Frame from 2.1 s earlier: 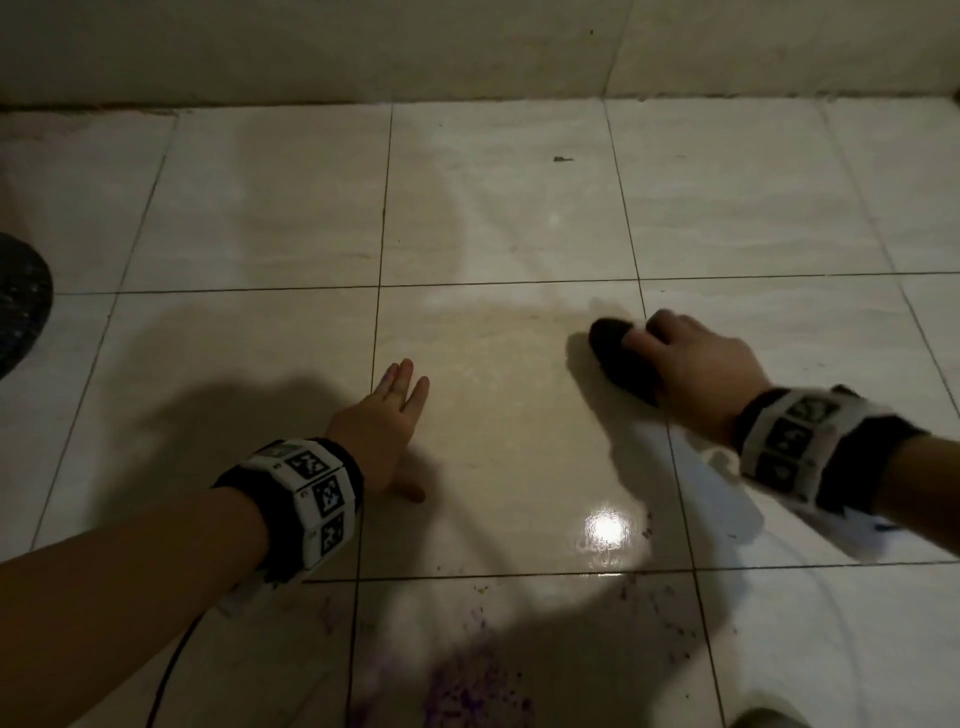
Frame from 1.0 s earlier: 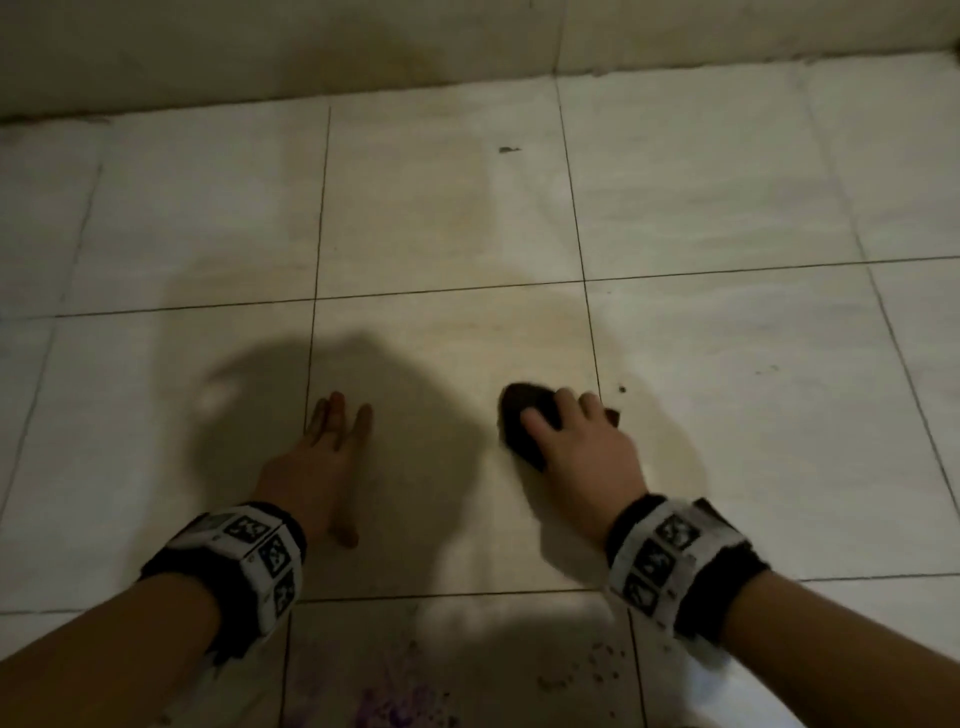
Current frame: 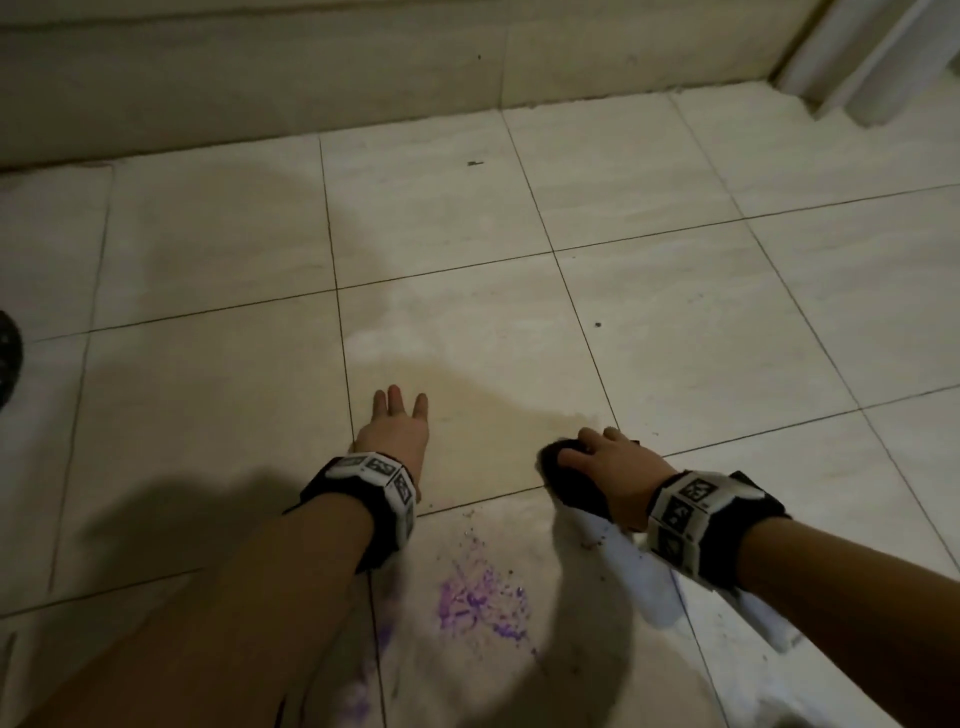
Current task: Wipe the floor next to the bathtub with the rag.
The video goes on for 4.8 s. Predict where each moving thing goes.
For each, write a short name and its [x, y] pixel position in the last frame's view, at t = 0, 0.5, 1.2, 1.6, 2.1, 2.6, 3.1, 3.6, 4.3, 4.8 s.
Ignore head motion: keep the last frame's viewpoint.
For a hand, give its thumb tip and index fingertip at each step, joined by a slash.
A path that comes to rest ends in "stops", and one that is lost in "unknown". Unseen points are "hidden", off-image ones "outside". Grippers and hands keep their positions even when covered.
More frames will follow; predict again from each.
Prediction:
black rag: [576, 474] [578, 488] [591, 524] [638, 653] [644, 653] [504, 580] [536, 569] [128, 578] [176, 713] outside
left hand: [405, 491]/[417, 388] [414, 499]/[412, 410] [431, 620]/[428, 541] [437, 615]/[429, 538] [444, 591]/[427, 531] [379, 612]/[380, 550] [505, 563]/[522, 510] [113, 600]/[91, 549] outside/[173, 681] outside
right hand: [584, 491]/[549, 452] [569, 478]/[543, 448] [600, 542]/[570, 495] outside/[636, 659] [645, 675]/[615, 614] [513, 573]/[493, 529] [605, 509]/[577, 493] [479, 540]/[457, 526] [482, 555]/[458, 552] [508, 571]/[483, 572]

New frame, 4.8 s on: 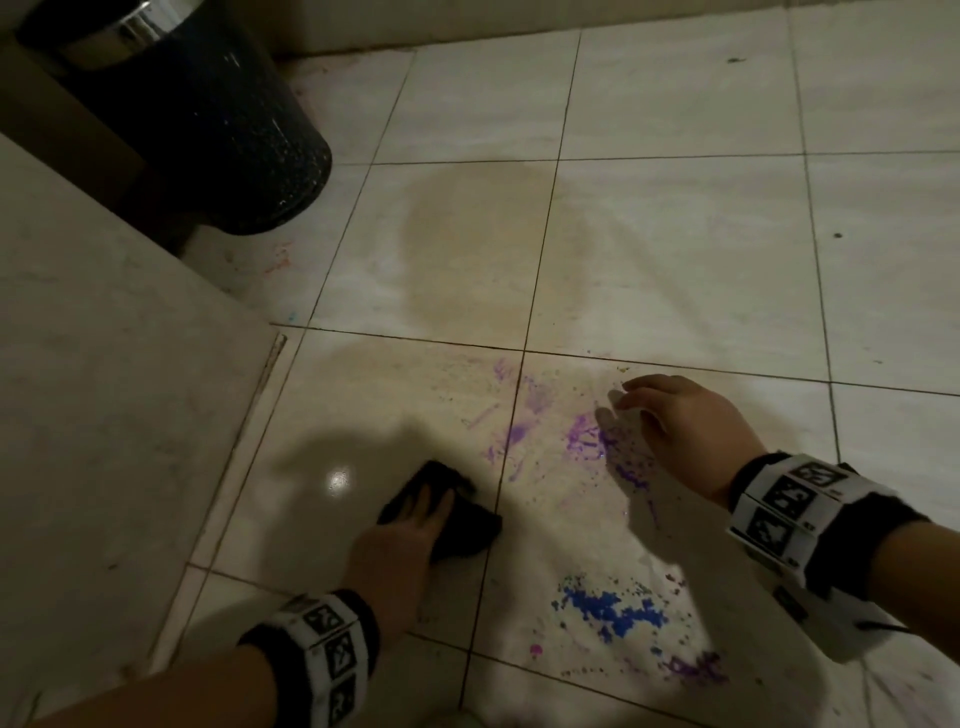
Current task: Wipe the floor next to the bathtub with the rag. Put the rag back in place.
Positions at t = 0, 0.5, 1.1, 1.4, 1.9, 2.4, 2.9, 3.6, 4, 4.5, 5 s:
black rag: [446, 512] [345, 515] [426, 323] [517, 399] [511, 319] [600, 455] [623, 309] [650, 364] [590, 505] [516, 568] [459, 639]
left hand: [411, 616]/[429, 518] [379, 518]/[358, 489] [420, 351]/[404, 328] [497, 421]/[507, 375] [491, 328]/[505, 301] [555, 462]/[567, 387] [480, 451]/[480, 372] [481, 453]/[479, 373] [417, 539]/[412, 414] [374, 596]/[369, 457] [362, 596]/[356, 470]
right hand: [648, 420]/[623, 411] [673, 428]/[645, 417] [703, 411]/[672, 402] [729, 420]/[698, 409] [716, 408]/[687, 400] [645, 465]/[615, 427] [621, 326]/[610, 288] [651, 381]/[630, 336] [610, 534]/[569, 484] [556, 591]/[513, 573] [510, 683]/[464, 678]

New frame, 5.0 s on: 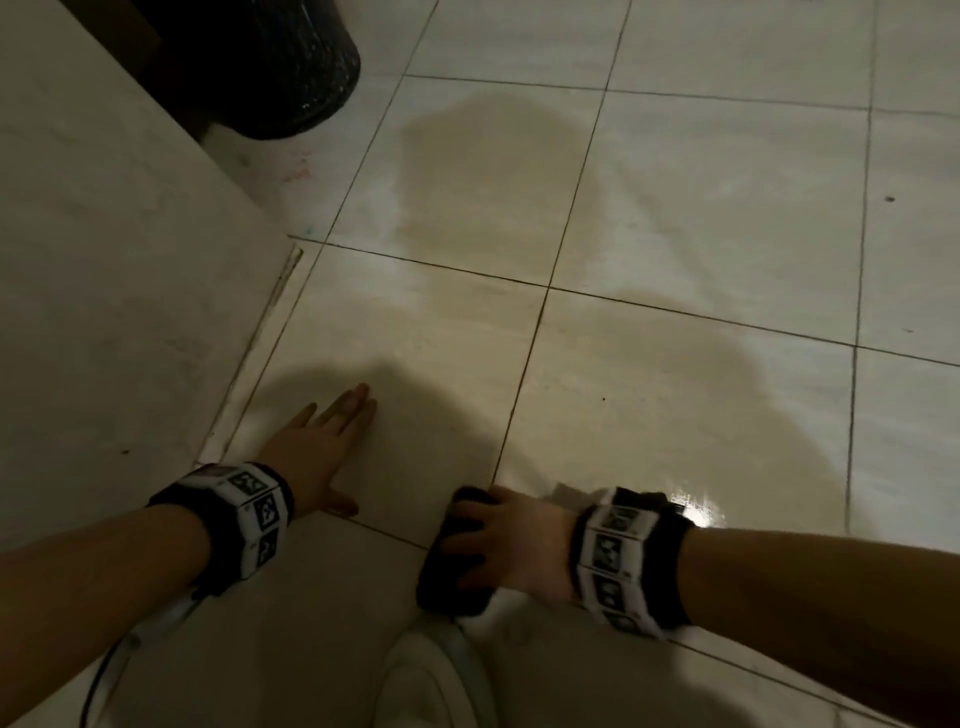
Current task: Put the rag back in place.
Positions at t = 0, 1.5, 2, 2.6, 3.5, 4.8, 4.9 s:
black rag: [459, 552] [627, 561] [664, 660] [785, 565] [642, 546] [672, 444] [669, 449]
left hand: [367, 508]/[368, 388] [576, 487]/[624, 375] [577, 488]/[625, 382] [575, 489]/[619, 382] [569, 480]/[615, 386] [650, 427]/[644, 355] [651, 441]/[645, 375]
right hand: [505, 595]/[462, 587] [667, 629]/[638, 590] [655, 662]/[635, 598] [800, 585]/[780, 522] [643, 563]/[653, 496] [685, 428]/[686, 383] [677, 441]/[682, 399]

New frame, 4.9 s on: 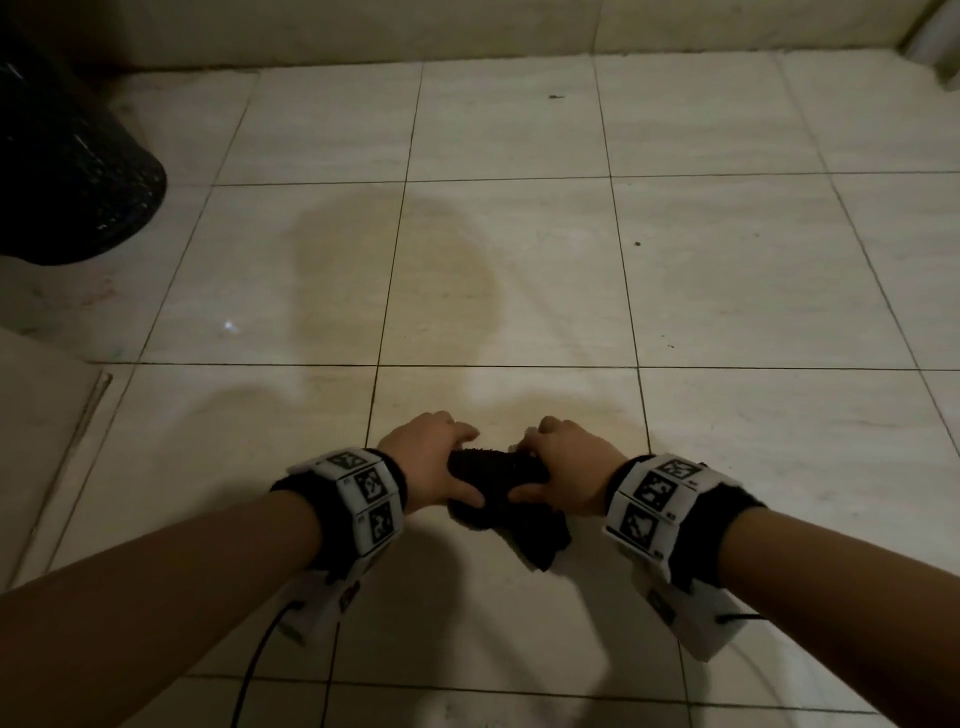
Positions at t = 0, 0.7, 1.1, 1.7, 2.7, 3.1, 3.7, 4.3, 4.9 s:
black rag: [507, 497] [520, 493] [511, 385] outside hidden hidden hidden hidden hidden
left hand: [487, 494]/[478, 430] [501, 455]/[488, 448] [493, 354]/[496, 338] outside unknown
right hand: [507, 489]/[512, 446] [542, 459]/[541, 452] [521, 410]/[521, 384] outside unknown

